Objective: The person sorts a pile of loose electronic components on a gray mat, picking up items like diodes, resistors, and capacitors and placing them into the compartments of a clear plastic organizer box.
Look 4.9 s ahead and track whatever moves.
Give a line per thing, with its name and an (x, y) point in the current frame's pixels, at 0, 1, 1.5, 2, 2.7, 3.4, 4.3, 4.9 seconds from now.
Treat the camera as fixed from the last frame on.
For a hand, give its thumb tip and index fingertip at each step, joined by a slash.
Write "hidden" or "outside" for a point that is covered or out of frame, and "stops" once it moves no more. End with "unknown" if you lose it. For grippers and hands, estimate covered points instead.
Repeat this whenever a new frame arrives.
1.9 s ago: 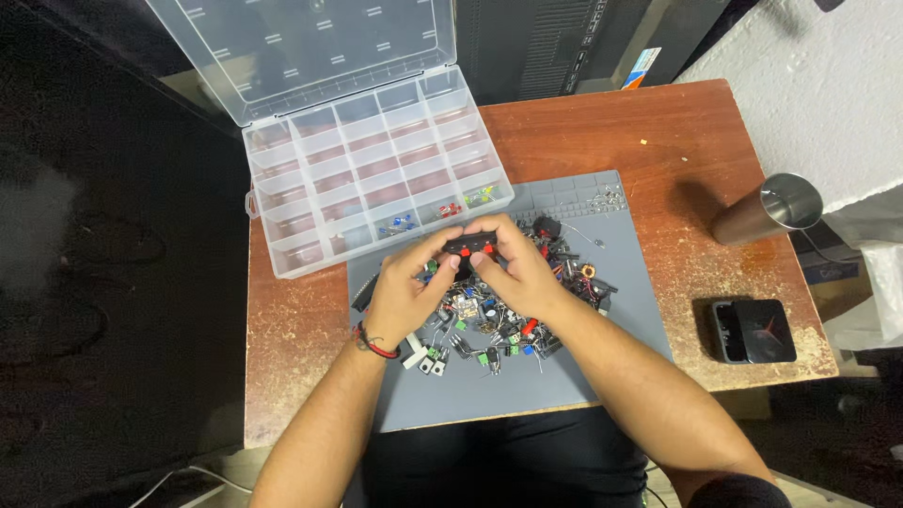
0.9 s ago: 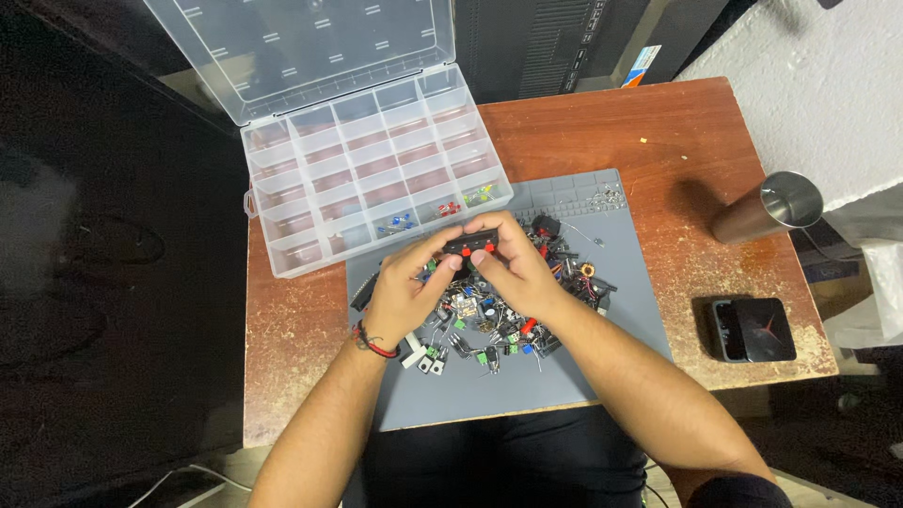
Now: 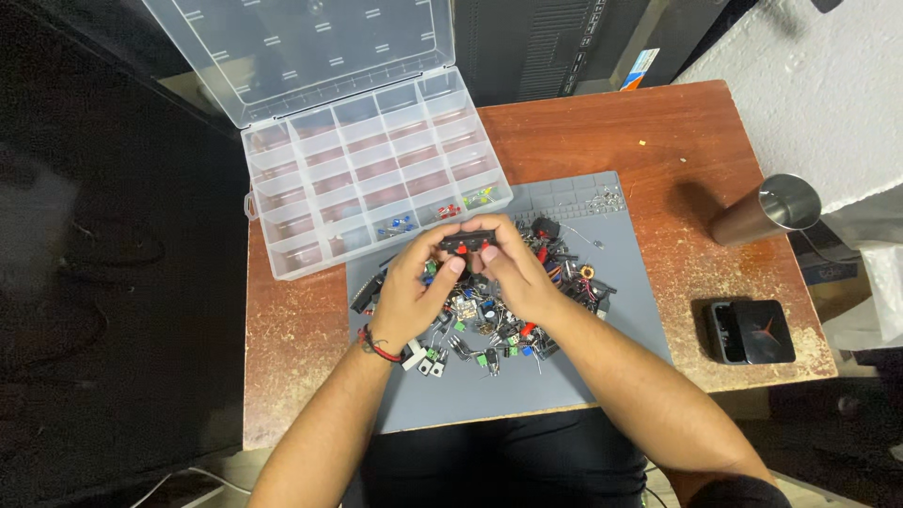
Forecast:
black speaker terminal block with red tabs: (468, 243) (456, 247) (461, 244) (457, 251) (409, 236) (294, 202) (340, 238) (342, 230)
left hand: (457, 260)/(457, 226) (448, 260)/(444, 237) (460, 256)/(452, 231) (449, 262)/(447, 240) (415, 238)/(410, 230) (299, 203)/(284, 201) (341, 241)/(328, 235) (342, 238)/(331, 235)
right hand: (486, 247)/(463, 230) (476, 250)/(458, 236) (480, 249)/(463, 233) (479, 255)/(457, 241) (515, 214)/(519, 185) (515, 212)/(516, 189) (510, 215)/(513, 191) (509, 217)/(512, 192)

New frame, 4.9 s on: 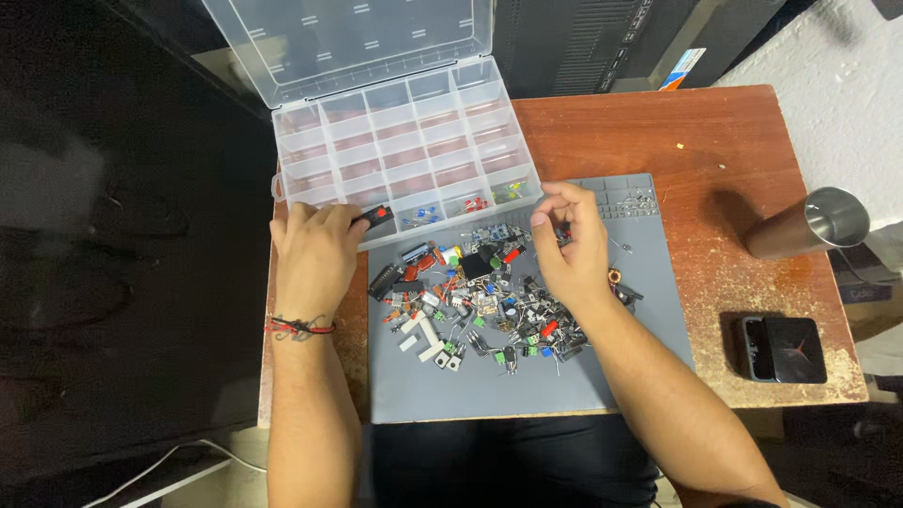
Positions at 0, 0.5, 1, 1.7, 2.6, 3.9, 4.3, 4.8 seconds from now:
left hand: (367, 225)/(356, 222) (373, 231)/(361, 225) (366, 204)/(358, 212) (421, 235)/(398, 258) (410, 259)/(388, 285) (466, 248)/(454, 243) (482, 250)/(483, 246) (476, 250)/(476, 247)
right hand: (540, 214)/(545, 189) (540, 214)/(543, 189) (541, 214)/(546, 188) (550, 213)/(554, 189) (558, 212)/(546, 205) (522, 230)/(521, 228) (500, 248)/(500, 246) (492, 252)/(493, 241)

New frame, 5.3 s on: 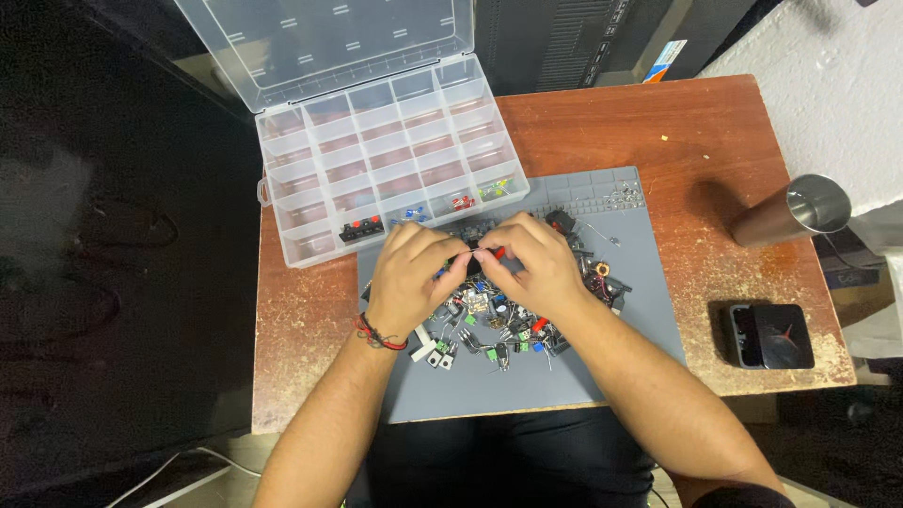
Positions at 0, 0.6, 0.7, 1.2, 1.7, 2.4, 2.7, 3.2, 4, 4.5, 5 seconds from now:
tiny wire-leaded component: (473, 251) (475, 252) (475, 250) (475, 248) (474, 251) (514, 183) hidden hidden hidden hidden hidden
left hand: (467, 252)/(467, 252) (467, 254)/(469, 253) (466, 254)/(469, 252) (465, 250)/(473, 247) (463, 249)/(471, 247) (444, 235)/(453, 226) (435, 234)/(451, 223) (418, 238)/(443, 225) (423, 239)/(452, 228) (461, 251)/(472, 233) (471, 253)/(474, 251)
right hand: (481, 250)/(481, 247) (481, 249)/(487, 249) (482, 248)/(488, 250) (482, 249)/(484, 247) (485, 249)/(478, 248) (519, 189)/(520, 185) (537, 184)/(545, 143) (523, 227)/(513, 218) (517, 240)/(520, 243) (505, 247)/(508, 245) (489, 254)/(495, 255)

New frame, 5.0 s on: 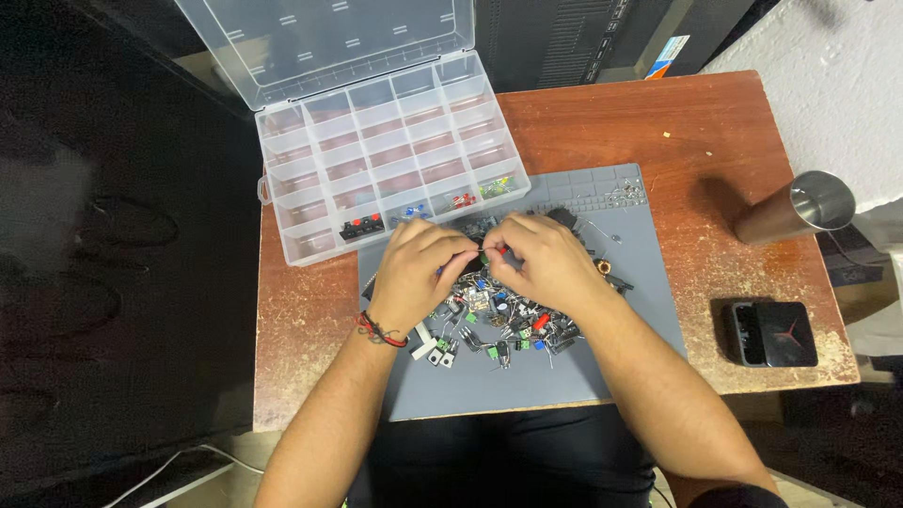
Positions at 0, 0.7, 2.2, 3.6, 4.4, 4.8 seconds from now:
tiny wire-leaded component: (481, 250) (479, 250) (478, 247) (476, 241) (520, 189) (519, 171)
left hand: (472, 251)/(475, 249) (470, 253)/(476, 255) (469, 248)/(473, 250) (463, 244)/(469, 241) (465, 242)/(466, 222) (463, 241)/(464, 224)
right hand: (490, 252)/(496, 252) (489, 245)/(487, 243) (487, 242)/(483, 243) (486, 244)/(486, 232) (525, 191)/(527, 186) (529, 182)/(526, 176)

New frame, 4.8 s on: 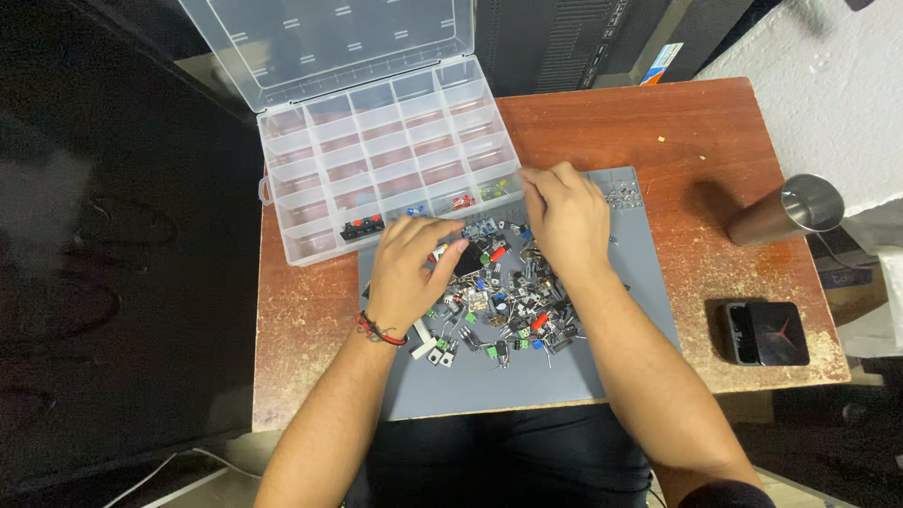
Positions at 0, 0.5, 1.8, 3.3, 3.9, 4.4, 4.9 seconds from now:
tiny wire-leaded component: hidden hidden hidden (527, 208) (480, 246) (475, 251) (506, 212)
left hand: (463, 241)/(464, 224) (449, 234)/(452, 220) (447, 231)/(450, 223) (450, 234)/(457, 224) (475, 253)/(477, 245) (469, 250)/(472, 249) (468, 244)/(465, 224)
right hand: (528, 184)/(524, 179) (552, 181)/(555, 171) (535, 227)/(527, 215) (535, 215)/(531, 211) (484, 246)/(482, 243) (482, 249)/(478, 249) (511, 217)/(509, 216)

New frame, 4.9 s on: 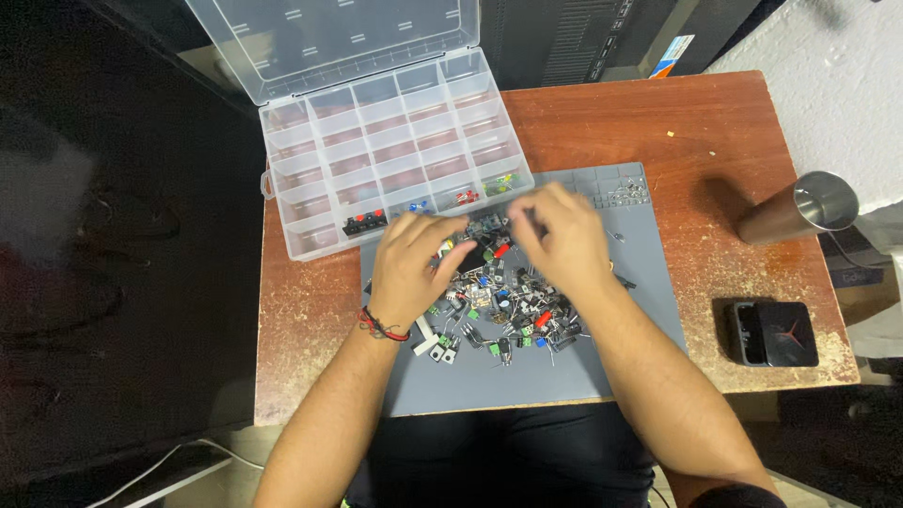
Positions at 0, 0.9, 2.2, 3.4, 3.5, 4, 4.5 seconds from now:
left hand: (472, 241)/(469, 220) (410, 231)/(439, 215) (421, 232)/(439, 237) (400, 226)/(424, 237) stops
right hand: (516, 214)/(514, 212) (545, 197)/(569, 194) (479, 283)/(507, 270) (475, 306)/(499, 295) (477, 282)/(511, 286) (486, 297)/(479, 305) (479, 303)/(476, 304)

